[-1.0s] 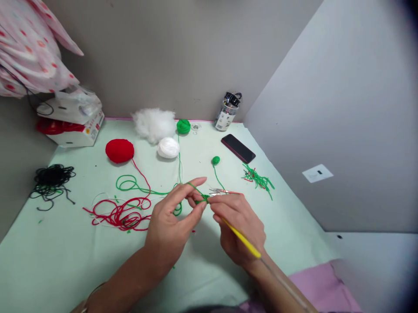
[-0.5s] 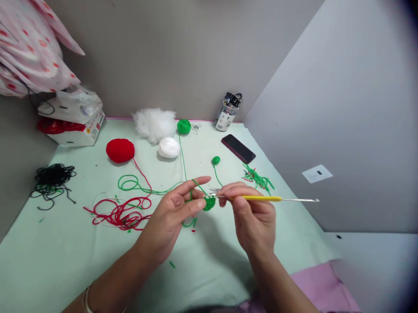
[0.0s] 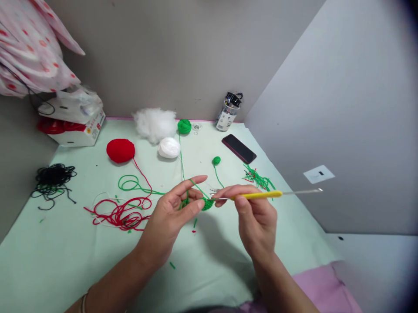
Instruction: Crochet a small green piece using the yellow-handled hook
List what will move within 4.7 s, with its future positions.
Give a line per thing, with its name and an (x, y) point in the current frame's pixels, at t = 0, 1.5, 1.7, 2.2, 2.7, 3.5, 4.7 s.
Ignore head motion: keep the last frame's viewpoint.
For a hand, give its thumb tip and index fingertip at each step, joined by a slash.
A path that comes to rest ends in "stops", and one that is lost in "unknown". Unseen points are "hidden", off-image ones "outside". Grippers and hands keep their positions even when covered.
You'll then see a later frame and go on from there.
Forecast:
yellow-handled crochet hook: (260, 195) (251, 191) (248, 186) (226, 245) (251, 206) (246, 196) (243, 184)
right hand: (236, 195)/(223, 197) (228, 191)/(218, 193) (235, 186)/(224, 192) (215, 210)/(200, 207) (222, 199)/(213, 198) (224, 195)/(215, 196) (230, 184)/(220, 190)

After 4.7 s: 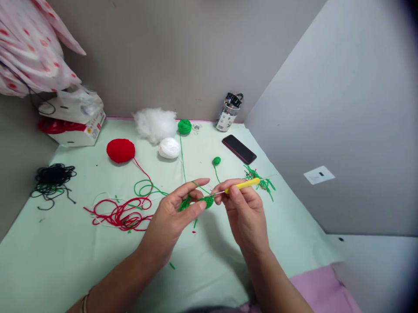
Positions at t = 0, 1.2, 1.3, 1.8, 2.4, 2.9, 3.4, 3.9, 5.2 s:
yellow-handled crochet hook: (244, 184) (258, 195) (255, 195) (250, 187) (238, 180) (200, 202) (195, 207) (201, 207) (164, 253)
small green crochet piece: (208, 202) (207, 202) (208, 203) (203, 204) (200, 207) (181, 216) (175, 216) (179, 226) (145, 306)
loose green yarn strand: (146, 189) (146, 187) (146, 187) (147, 187) (147, 187) (157, 188) (157, 188) (134, 217) (164, 296)
left hand: (208, 198)/(209, 180) (207, 194)/(208, 178) (208, 196)/(208, 178) (207, 195)/(208, 182) (203, 201)/(206, 186) (181, 200)/(186, 199) (173, 200)/(180, 200) (177, 216)/(185, 203) (137, 284)/(138, 272)
right hand: (232, 185)/(221, 190) (237, 195)/(224, 195) (231, 193)/(219, 195) (230, 188)/(222, 191) (227, 181)/(220, 188) (188, 209)/(181, 206) (178, 220)/(179, 205) (183, 221)/(179, 221) (175, 253)/(176, 263)

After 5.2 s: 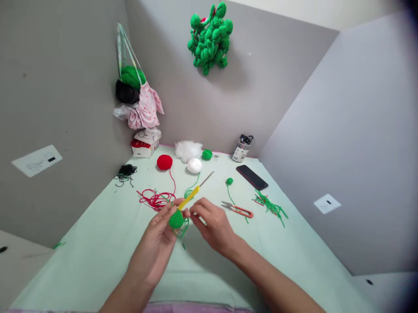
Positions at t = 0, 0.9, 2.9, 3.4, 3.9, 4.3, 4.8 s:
yellow-handled crochet hook: (189, 197) (185, 187) hidden hidden (192, 229) (235, 230) (238, 237)
small green crochet piece: (176, 219) (175, 208) hidden hidden (162, 246) (212, 238) (209, 242)
loose green yarn strand: (184, 226) (190, 217) (177, 226) (199, 187) (211, 184) (212, 188) (211, 188)
left hand: (175, 206)/(176, 201) (174, 200)/(176, 189) unknown
right hand: (193, 210)/(191, 218) (192, 218)/(192, 227) (180, 214)/(179, 211) (206, 166)/(207, 162) (206, 211)/(202, 191) (234, 230)/(223, 226) (219, 234)/(212, 229)

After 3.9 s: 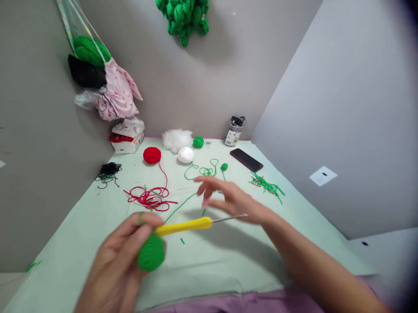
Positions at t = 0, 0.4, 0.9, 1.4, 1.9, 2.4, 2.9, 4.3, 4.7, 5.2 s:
yellow-handled crochet hook: (186, 226) (236, 220) (240, 228) (248, 211) (249, 211) (244, 222) (249, 233) (228, 281) (247, 233) (242, 228)
small green crochet piece: (151, 253) (210, 233) (207, 237) (241, 238) (229, 230) (215, 228) (211, 228) (205, 228) (206, 228) (209, 230)
loose green yarn strand: (203, 171) (205, 176) (204, 176) (203, 175) (195, 187) (198, 181) stops
left hand: (145, 227)/(143, 220) (210, 214)/(213, 214) (209, 227)/(202, 206) (131, 191)/(127, 199) (140, 187)/(168, 221) (217, 231)/(215, 212) (211, 223)/(210, 204) (209, 224)/(203, 201) stops
right hand: (202, 202)/(194, 181) (235, 220)/(222, 217) (218, 227)/(209, 223) (238, 216)/(235, 219) (230, 214)/(227, 213) (222, 218)/(220, 211) (221, 223)/(214, 219) (214, 240)/(200, 234) (218, 225)/(208, 226) (221, 223)/(213, 224)

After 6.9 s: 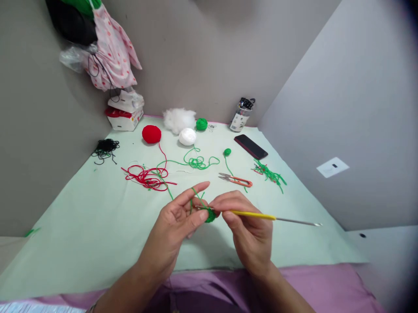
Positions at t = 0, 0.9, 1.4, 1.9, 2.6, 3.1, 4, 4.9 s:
yellow-handled crochet hook: (253, 215) (249, 191) (245, 251) (228, 258) (248, 193) (259, 230) (249, 197) (253, 209)
small green crochet piece: (210, 215) (207, 212) (206, 212) (205, 211) (203, 211) (203, 209) (205, 210) (205, 214)
right hand: (225, 208)/(214, 210) (235, 192)/(225, 200) (219, 220)/(207, 214) (215, 216)/(202, 214) (232, 197)/(222, 204) (225, 212)/(212, 209) (224, 198)/(216, 201) (227, 206)/(216, 208)

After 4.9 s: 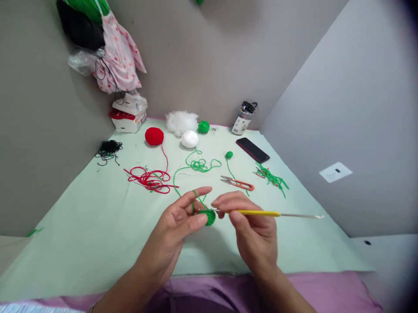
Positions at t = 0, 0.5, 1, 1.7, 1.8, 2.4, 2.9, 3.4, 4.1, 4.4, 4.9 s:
yellow-handled crochet hook: (259, 213) (264, 211) (250, 193) (262, 220) (265, 257) (265, 209) (253, 198) (253, 200) (268, 225) (232, 274) (238, 255)
small green crochet piece: (209, 217) (206, 216) (209, 216) (203, 215) (202, 216) (208, 221) (205, 230) (212, 219) (203, 217) (208, 217) (204, 212)
left hand: (209, 209)/(208, 188) (212, 209)/(209, 188) (209, 215)/(206, 194) (201, 216)/(211, 205) (200, 218)/(213, 207) (207, 212)/(205, 188) (210, 220)/(216, 194) (208, 213)/(209, 194) (203, 216)/(205, 196) (209, 211)/(205, 186) (210, 209)/(206, 186)
right hand: (231, 209)/(221, 212) (232, 212)/(222, 211) (237, 195)/(226, 203) (230, 217)/(218, 218) (222, 229)/(207, 229) (239, 212)/(227, 212) (239, 202)/(228, 209) (235, 203)/(226, 208) (237, 219)/(221, 219) (216, 228)/(204, 225) (216, 221)/(203, 216)

